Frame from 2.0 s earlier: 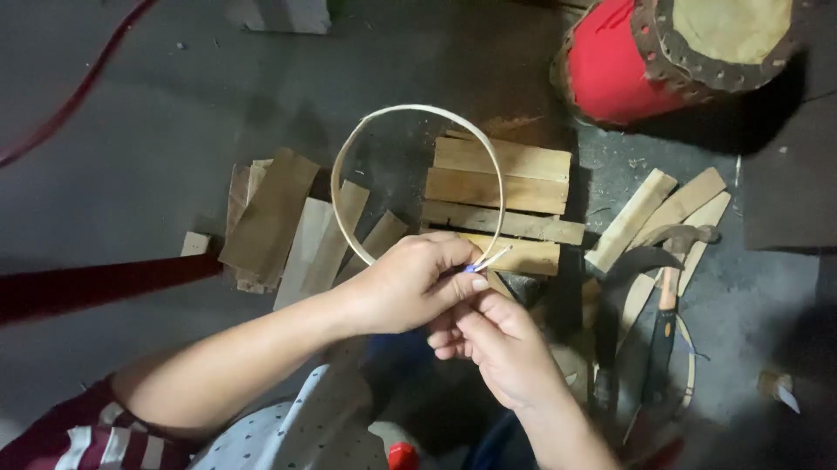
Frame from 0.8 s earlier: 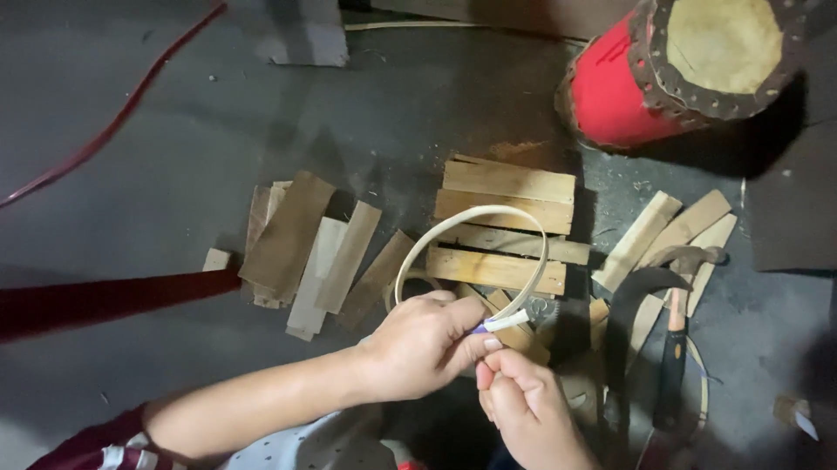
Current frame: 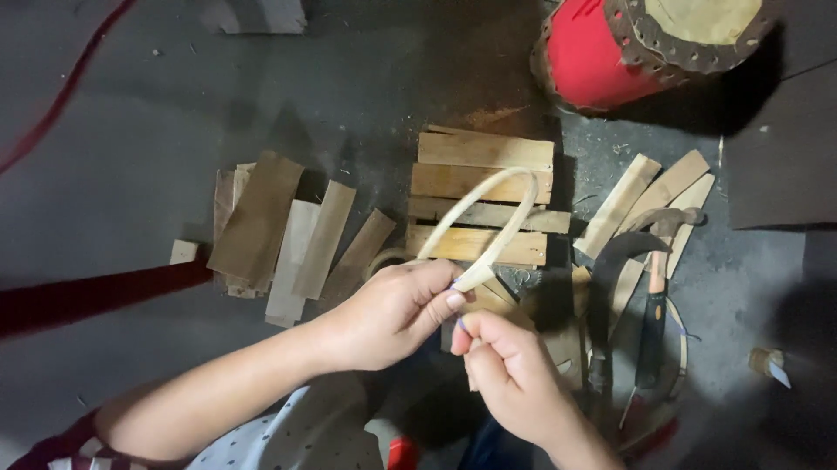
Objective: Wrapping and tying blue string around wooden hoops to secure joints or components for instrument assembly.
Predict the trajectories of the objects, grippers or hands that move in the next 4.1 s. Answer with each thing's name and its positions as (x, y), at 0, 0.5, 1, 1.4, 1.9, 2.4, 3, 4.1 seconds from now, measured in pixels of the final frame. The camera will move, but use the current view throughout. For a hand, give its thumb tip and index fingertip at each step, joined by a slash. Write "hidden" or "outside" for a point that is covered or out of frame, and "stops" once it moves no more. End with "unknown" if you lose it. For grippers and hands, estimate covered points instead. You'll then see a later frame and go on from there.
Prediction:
bamboo hoop bound with blue string: (473, 235) (481, 252) (453, 241) (449, 244) (470, 280) (459, 278) (438, 297) (426, 254)
left hand: (464, 298)/(450, 312) (448, 286)/(481, 301) (430, 313)/(476, 273) (422, 326)/(477, 271) (435, 265)/(453, 288) (441, 263)/(441, 288) (411, 242)/(413, 233) (417, 230)/(438, 243)
right hand: (477, 346)/(465, 361) (492, 327)/(465, 324) (491, 315)/(474, 319) (495, 322)/(476, 317) (480, 332)/(464, 323) (448, 359)/(442, 366) (471, 373)/(465, 374) (527, 295)/(524, 295)

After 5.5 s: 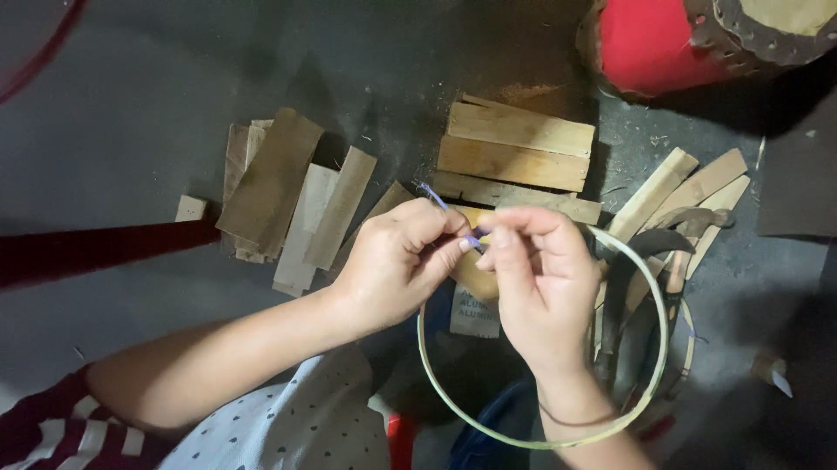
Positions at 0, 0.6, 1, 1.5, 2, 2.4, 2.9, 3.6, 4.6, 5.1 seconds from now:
bamboo hoop bound with blue string: (543, 333) (527, 335) (532, 331) (510, 347) (512, 347) (518, 342) (586, 342) (586, 356) (557, 272) (520, 254)
left hand: (468, 237)/(473, 235) (463, 250)/(467, 254) (466, 251)/(469, 253) (466, 232)/(465, 237) (469, 234)/(465, 241) (470, 240)/(470, 240) (474, 257)/(481, 271) (470, 291)/(478, 293) (466, 254)/(477, 250) (471, 242)/(468, 254)
right hand: (502, 228)/(496, 214) (467, 228)/(454, 219) (464, 225)/(446, 218) (489, 232)/(491, 219) (470, 237)/(471, 219) (490, 227)/(483, 219) (490, 249)/(484, 252) (488, 283)/(481, 284) (496, 266)/(508, 269) (500, 259)/(503, 258)

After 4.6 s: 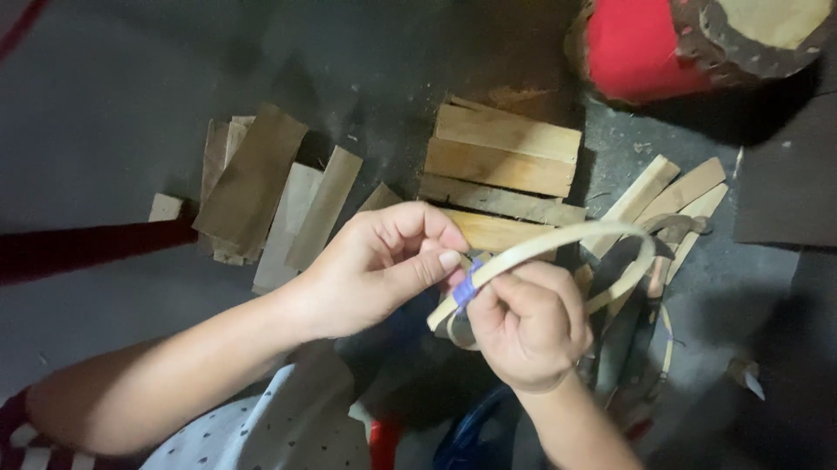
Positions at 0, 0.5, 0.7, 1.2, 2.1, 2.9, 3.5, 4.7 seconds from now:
bamboo hoop bound with blue string: (547, 281) (509, 262) (522, 274) (476, 279) (504, 234) (467, 297) (474, 245) (481, 283)
left hand: (454, 262)/(466, 257) (459, 249)/(457, 261) (429, 211)/(428, 234) (430, 198)/(436, 212) (447, 252)/(477, 210) (421, 193)/(441, 218) (432, 217)/(445, 237) (451, 236)/(464, 252)
right hand: (485, 273)/(497, 277) (489, 266)/(492, 266) (494, 270)/(495, 266) (439, 272)/(438, 214) (470, 255)/(453, 241) (457, 274)/(440, 273) (461, 258)/(440, 238) (467, 281)/(444, 247)

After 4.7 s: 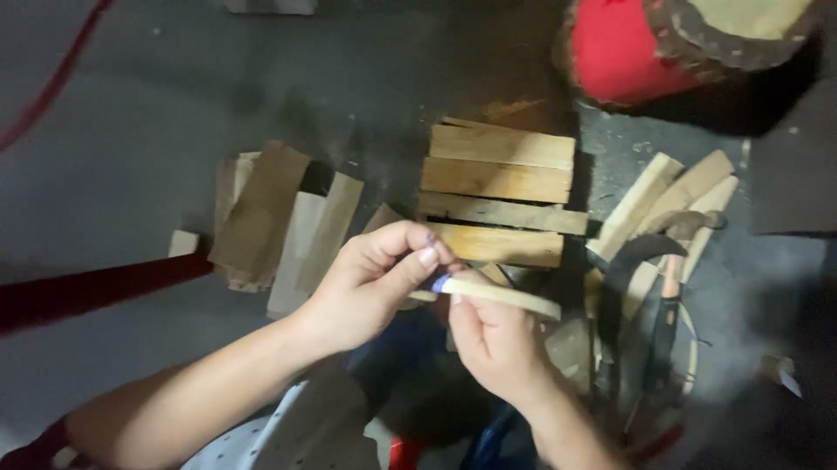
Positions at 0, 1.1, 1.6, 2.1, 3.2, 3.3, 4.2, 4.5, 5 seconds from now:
bamboo hoop bound with blue string: (471, 295) (527, 289) (464, 224) (477, 254) (460, 270) (464, 267) (438, 329) (449, 291) (453, 235)
left hand: (436, 252)/(450, 267) (453, 277)/(471, 280) (422, 267)/(456, 277) (431, 278)/(461, 294) (437, 280)/(451, 276) (427, 261)/(438, 259) (402, 240)/(404, 239) (415, 237)/(420, 238) (432, 281)/(465, 256)
right hand: (460, 294)/(436, 263) (462, 282)/(460, 258) (501, 301)/(485, 283) (480, 272)/(466, 263) (432, 286)/(424, 299) (424, 279)/(406, 288) (429, 300)/(409, 297) (454, 289)/(437, 279) (447, 298)/(436, 293)

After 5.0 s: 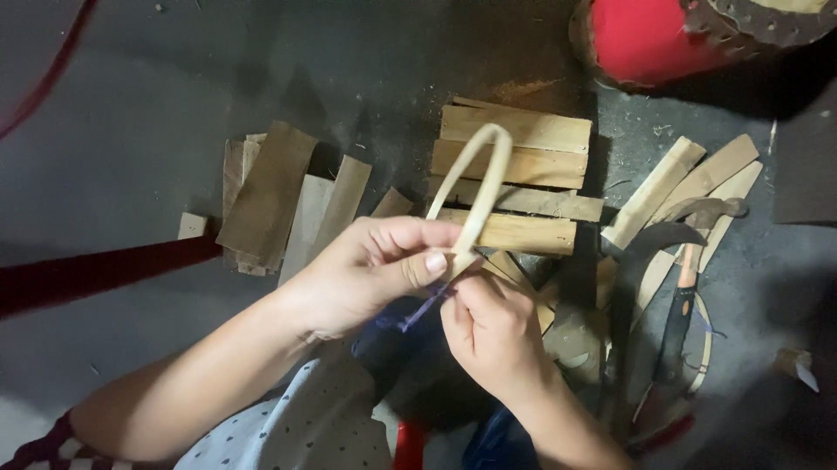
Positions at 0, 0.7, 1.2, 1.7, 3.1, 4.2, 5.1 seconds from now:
bamboo hoop bound with blue string: (467, 219) (479, 234) (491, 238) (472, 217) (402, 189) (390, 194) (660, 206)
bundle of bamboo strips tied with red and blue string: (704, 366) (704, 366) (704, 366) (704, 366) (704, 366) (695, 384) (768, 408)
left hand: (445, 267)/(479, 241) (432, 227)/(461, 223) (432, 245)/(446, 263) (452, 291)/(479, 266) (358, 199)/(382, 197) (352, 241)/(376, 197) (692, 293)/(713, 257)
right hand: (459, 284)/(448, 279) (428, 294)/(407, 272) (418, 295)/(403, 269) (470, 276)/(465, 246) (545, 289)/(540, 296) (704, 349)/(727, 333) (780, 307)/(762, 286)

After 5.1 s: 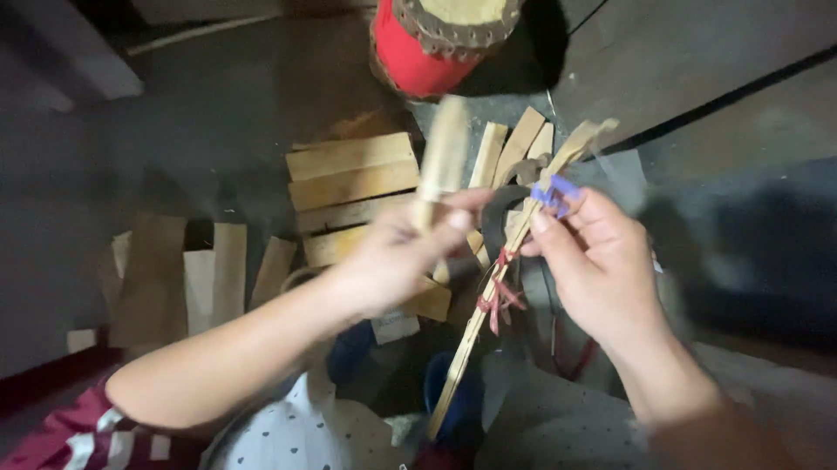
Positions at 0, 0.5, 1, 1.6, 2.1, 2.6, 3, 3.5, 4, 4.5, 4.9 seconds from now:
bamboo hoop bound with blue string: (441, 176) (405, 176) (413, 179) (430, 187) (420, 171) (417, 177) (379, 184) (362, 197) (356, 192) (330, 187) (344, 187)
bundle of bamboo strips tied with red and blue string: (500, 272) (450, 292) (437, 302) (414, 288) (404, 285) (415, 289) (407, 293) (397, 289) (387, 292) (431, 234) (424, 227)
left hand: (467, 223)/(492, 200) (459, 228)/(483, 230) (465, 239)/(485, 245) (459, 236)/(469, 224) (439, 192)/(452, 194) (450, 203)/(463, 205) (454, 214)/(461, 210) (452, 218)/(453, 218) (458, 211)/(464, 211) (459, 239)/(466, 215) (452, 230)/(454, 216)
right hand: (535, 220)/(526, 210) (539, 244)/(545, 233) (491, 237)/(490, 227) (512, 209)/(502, 206) (483, 212)/(477, 205) (478, 220)/(475, 224) (470, 224)/(467, 229) (453, 237)/(460, 233) (455, 222)/(457, 224) (471, 227)/(468, 221) (466, 232)/(456, 239)

